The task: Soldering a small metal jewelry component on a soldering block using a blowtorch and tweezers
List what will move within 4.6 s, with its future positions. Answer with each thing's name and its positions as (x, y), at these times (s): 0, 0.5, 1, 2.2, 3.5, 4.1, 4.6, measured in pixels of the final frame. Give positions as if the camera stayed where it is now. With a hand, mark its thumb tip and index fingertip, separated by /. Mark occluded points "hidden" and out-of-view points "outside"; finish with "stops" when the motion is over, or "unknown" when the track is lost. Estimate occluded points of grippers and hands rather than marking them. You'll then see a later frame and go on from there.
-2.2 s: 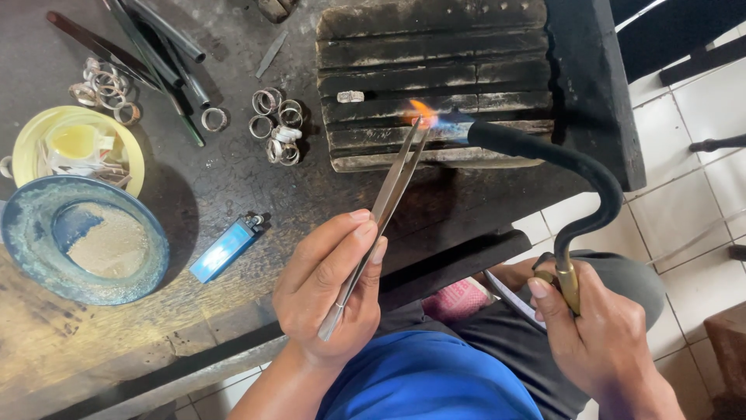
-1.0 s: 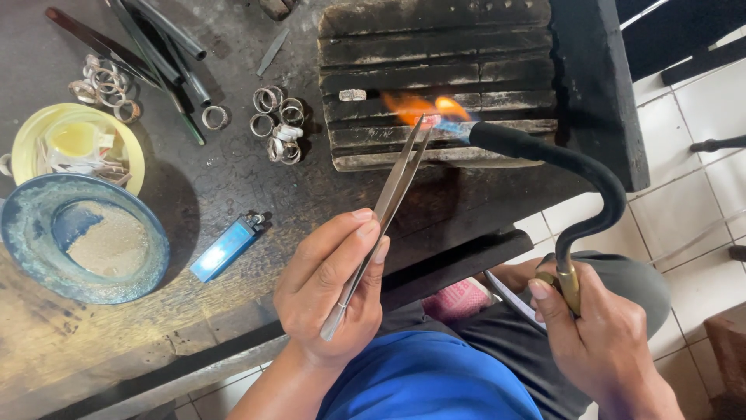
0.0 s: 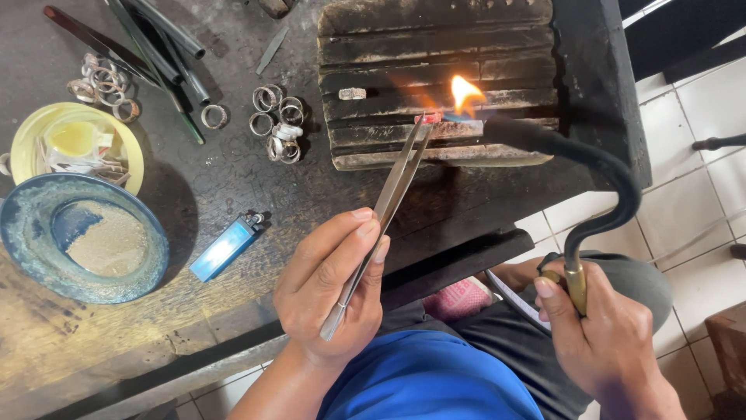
long steel tweezers: (379, 223) (379, 221) (378, 222) (359, 232) (362, 224) (370, 227) (348, 220)
curved black blowtorch with brass handle: (621, 177) (607, 180) (609, 181) (716, 143) (610, 156) (641, 152) (638, 154)
small silver ring: (430, 118) (430, 118) (430, 118) (430, 118) (430, 118) (427, 119) (414, 119)
left hand: (381, 242)/(373, 231) (381, 243)/(373, 230) (381, 242)/(373, 230) (358, 246)/(349, 233) (366, 238)/(353, 224) (373, 241)/(361, 226) (351, 229)/(341, 215)
right hand: (549, 287)/(553, 272) (543, 287)/(548, 275) (547, 287)/(549, 279) (545, 253)/(542, 252) (533, 264)/(535, 262) (543, 262)/(542, 261) (541, 264)/(540, 265)

